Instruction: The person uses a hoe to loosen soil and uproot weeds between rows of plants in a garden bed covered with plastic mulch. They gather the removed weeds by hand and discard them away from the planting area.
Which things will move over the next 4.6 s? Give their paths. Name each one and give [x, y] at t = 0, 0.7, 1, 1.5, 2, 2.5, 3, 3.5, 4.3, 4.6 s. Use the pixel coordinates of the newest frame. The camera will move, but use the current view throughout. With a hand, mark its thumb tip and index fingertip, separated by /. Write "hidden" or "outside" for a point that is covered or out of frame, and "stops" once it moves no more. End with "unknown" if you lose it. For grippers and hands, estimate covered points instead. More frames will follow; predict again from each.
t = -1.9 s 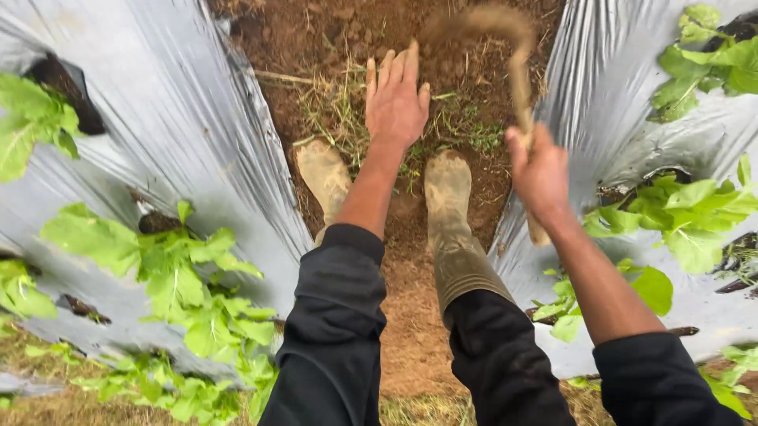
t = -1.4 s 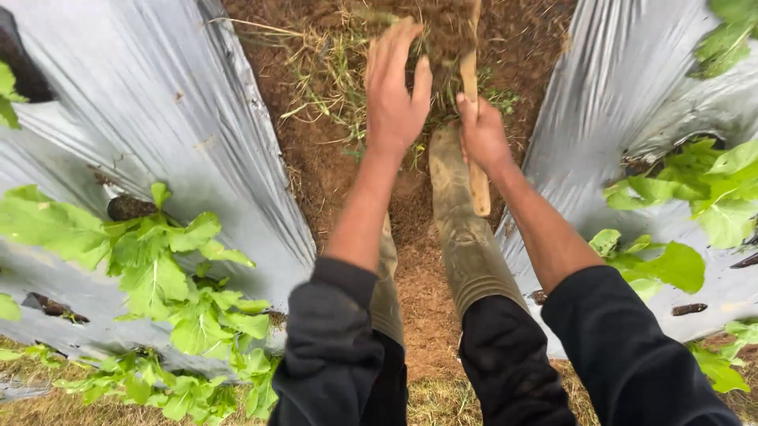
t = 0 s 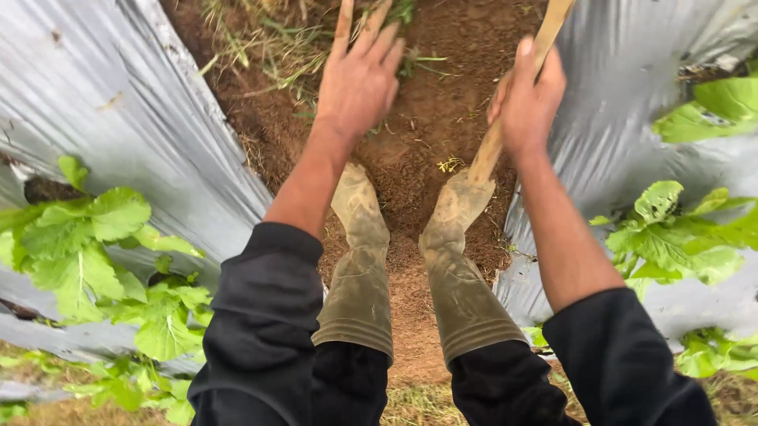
wooden-handled hand hoe: [547, 35] outside [440, 27] [444, 12] [411, 42] [411, 75] [374, 191] hidden outside outside
large clump of weeds and soil: [302, 35] [330, 58] [324, 49] [323, 29] outside outside outside hidden outside outside
left hand: [402, 83]/[408, 41] [336, 103]/[265, 99] [290, 70]/[257, 77] [308, 30]/[245, 47] [318, 20]/[265, 28] outside [197, 66]/[121, 77] unknown
right hand: [526, 39]/[517, 68] outside/[447, 26] outside/[426, 30] [426, 31]/[426, 39] [400, 55]/[401, 85] [399, 84]/[400, 107] [353, 186]/[352, 224] unknown

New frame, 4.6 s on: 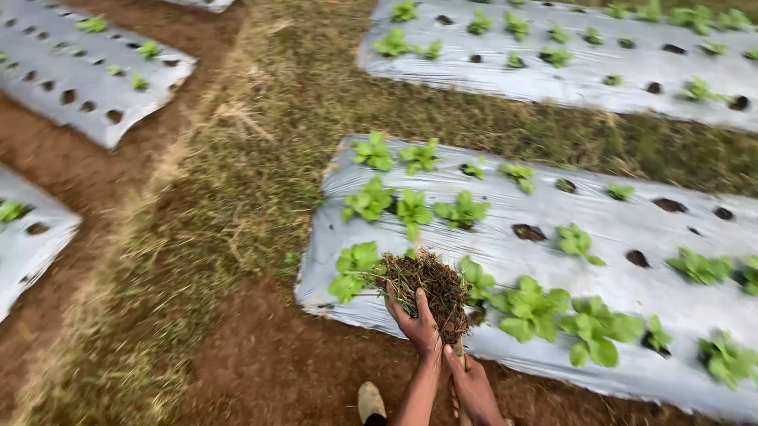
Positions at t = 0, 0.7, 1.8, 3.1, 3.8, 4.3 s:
wooden-handled hand hoe: [457, 349] [197, 276] [102, 80] [205, 388] outside outside
large clump of weeds and soil: [423, 289] [147, 252] [57, 44] hidden hidden hidden
left hand: [418, 292]/[388, 285] [148, 257]/[126, 272] [52, 50]/[46, 68] [173, 125]/[179, 126] [233, 245]/[231, 252] [374, 288]/[369, 294]
right hand: [445, 347]/[449, 372] [183, 279]/[205, 292] [90, 83]/[97, 93] [202, 379]/[201, 395] outside outside

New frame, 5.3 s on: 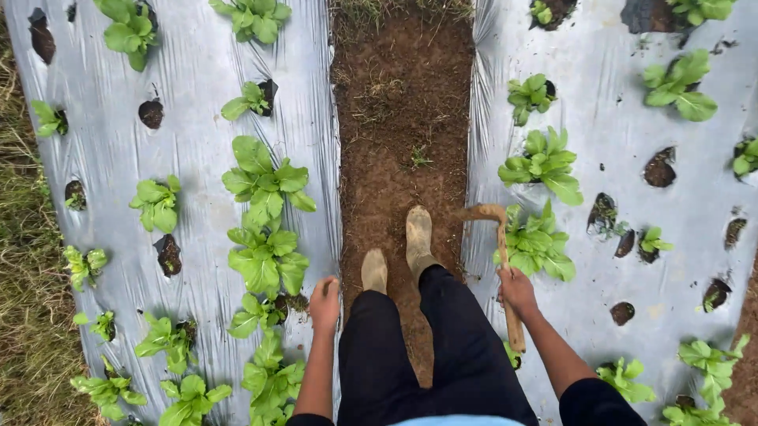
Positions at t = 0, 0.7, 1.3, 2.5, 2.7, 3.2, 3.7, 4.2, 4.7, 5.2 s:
wooden-handled hand hoe: [503, 258] [420, 103] [428, 155] [419, 163] [427, 154] [448, 138] [424, 153] [435, 134] [418, 152] [424, 146]
small clump of weeds and soil: [385, 101] [385, 101] [393, 139] [406, 137] [405, 135] [394, 129] [390, 132] [390, 138] [392, 136] [394, 130]
left hand: [334, 279]/[332, 277] [372, 163]/[360, 153] [368, 122]/[358, 110] [405, 147]/[393, 121] [412, 149]/[414, 130] [406, 131]/[405, 119] [395, 126]/[382, 104] [395, 140]/[384, 121] [404, 143]/[385, 119] [405, 133]/[386, 115]
right hand: [499, 271]/[499, 278] [417, 109]/[416, 113] [428, 168]/[430, 169] [415, 171]/[412, 173] [423, 165]/[421, 167] [443, 145]/[440, 146] [423, 166]/[423, 167] [432, 142]/[429, 144] [416, 163]/[413, 165] [420, 155]/[418, 159]

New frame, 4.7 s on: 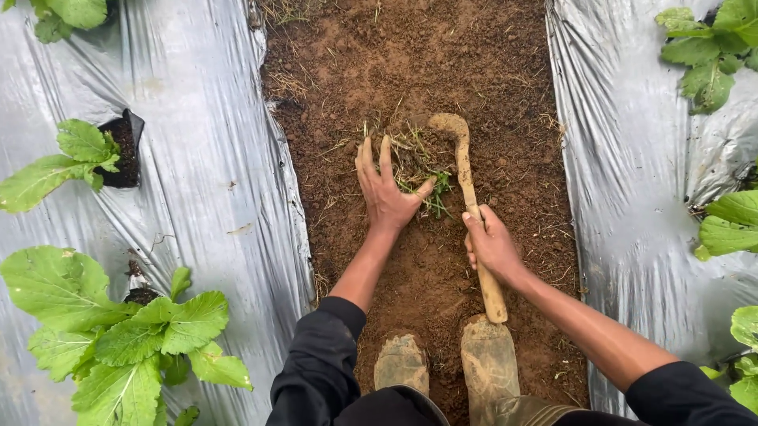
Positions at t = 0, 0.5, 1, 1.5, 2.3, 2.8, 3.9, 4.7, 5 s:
wooden-handled hand hoe: [468, 195] [479, 179] [456, 218] [448, 213] [640, 162] hidden hidden hidden hidden
small clump of weeds and soil: [409, 169] [411, 156] [420, 153] [408, 147] outside hidden hidden hidden hidden
left hand: [433, 180]/[386, 138] [433, 159]/[387, 130] [440, 153]/[405, 129] [424, 141]/[388, 123] outside unknown
right hand: [468, 218]/[461, 222] [475, 199]/[470, 209] [450, 233]/[447, 243] [444, 229]/[443, 239] [625, 215]/[608, 235] unknown

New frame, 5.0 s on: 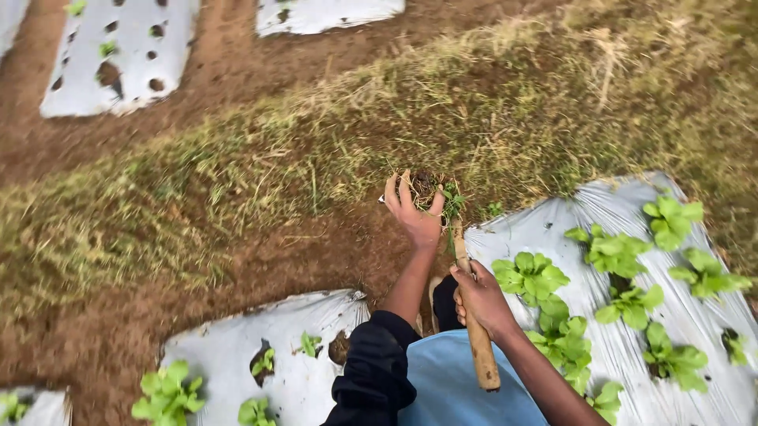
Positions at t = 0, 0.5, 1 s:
wooden-handled hand hoe: [462, 256] [519, 137] [542, 47]
small clump of weeds and soil: [426, 193] [496, 93] outside
left hand: [438, 189]/[409, 172] [502, 103]/[484, 84] outside
right hand: [451, 270]/[450, 271] [509, 147]/[506, 157] [533, 52]/[528, 63]

